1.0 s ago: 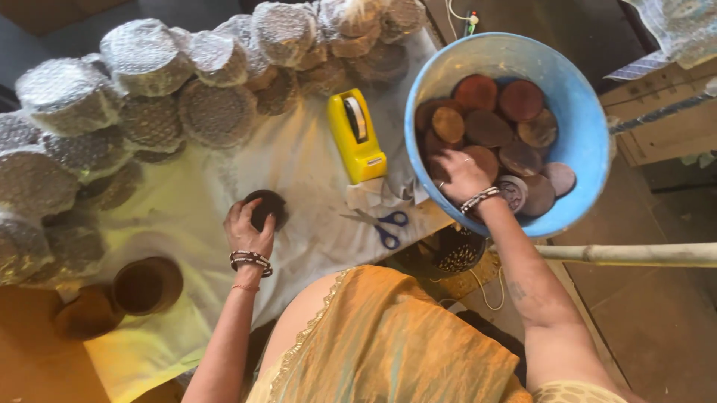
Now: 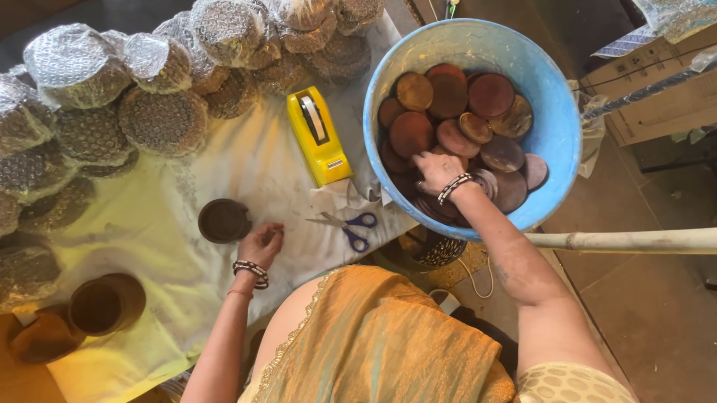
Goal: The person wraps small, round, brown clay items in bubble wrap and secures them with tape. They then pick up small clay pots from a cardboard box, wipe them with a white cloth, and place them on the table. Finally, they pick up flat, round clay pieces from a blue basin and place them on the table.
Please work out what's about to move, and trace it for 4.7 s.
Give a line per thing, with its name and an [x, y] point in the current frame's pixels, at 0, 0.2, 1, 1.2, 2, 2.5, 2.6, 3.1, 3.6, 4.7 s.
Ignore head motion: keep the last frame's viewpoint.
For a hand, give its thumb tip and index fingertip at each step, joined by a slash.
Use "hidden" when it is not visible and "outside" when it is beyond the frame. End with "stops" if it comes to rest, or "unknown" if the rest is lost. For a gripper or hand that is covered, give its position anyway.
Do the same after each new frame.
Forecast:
small brown clay disc: [475, 128] [475, 128] [475, 128] [471, 111] [462, 108] [448, 110] [444, 117] [334, 163] [215, 232] [260, 259]
left hand: [279, 234]/[280, 227] [269, 233]/[273, 227] [272, 231]/[275, 226] [272, 231]/[276, 225] [274, 230]/[277, 224] [274, 231]/[278, 225] [274, 231]/[278, 225] [257, 247]/[260, 240] [215, 258]/[218, 251] [271, 269]/[262, 237]
right hand: [419, 181]/[416, 159] [450, 145]/[441, 139] [456, 130]/[468, 112] [459, 140]/[468, 130] [459, 121]/[473, 113] [454, 115]/[459, 119] [459, 112]/[459, 116] [360, 149]/[357, 151] [237, 225]/[232, 219] [442, 142]/[456, 129]

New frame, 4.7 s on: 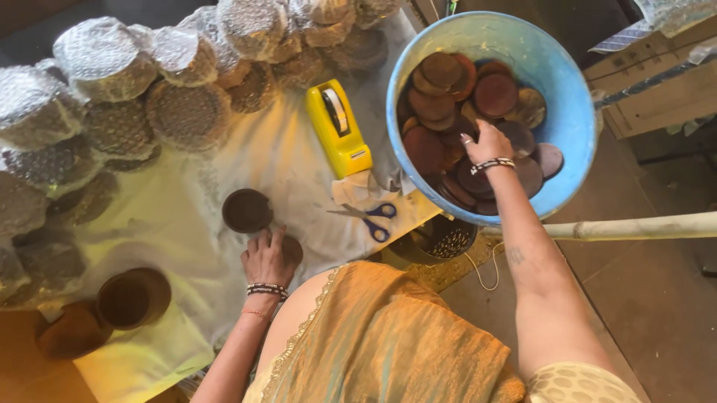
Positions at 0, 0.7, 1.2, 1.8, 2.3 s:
dark brown clay disc: [459, 130] [475, 121] [305, 215] [226, 206] [230, 210]
left hand: [292, 261]/[284, 229] [295, 245]/[287, 236] [229, 239]/[223, 230] [227, 240]/[213, 227] [249, 225]/[213, 196]
right hand: [461, 134]/[475, 121] [486, 118]/[491, 108] [310, 214]/[303, 203] [295, 220]/[292, 213] [350, 210]/[349, 198]

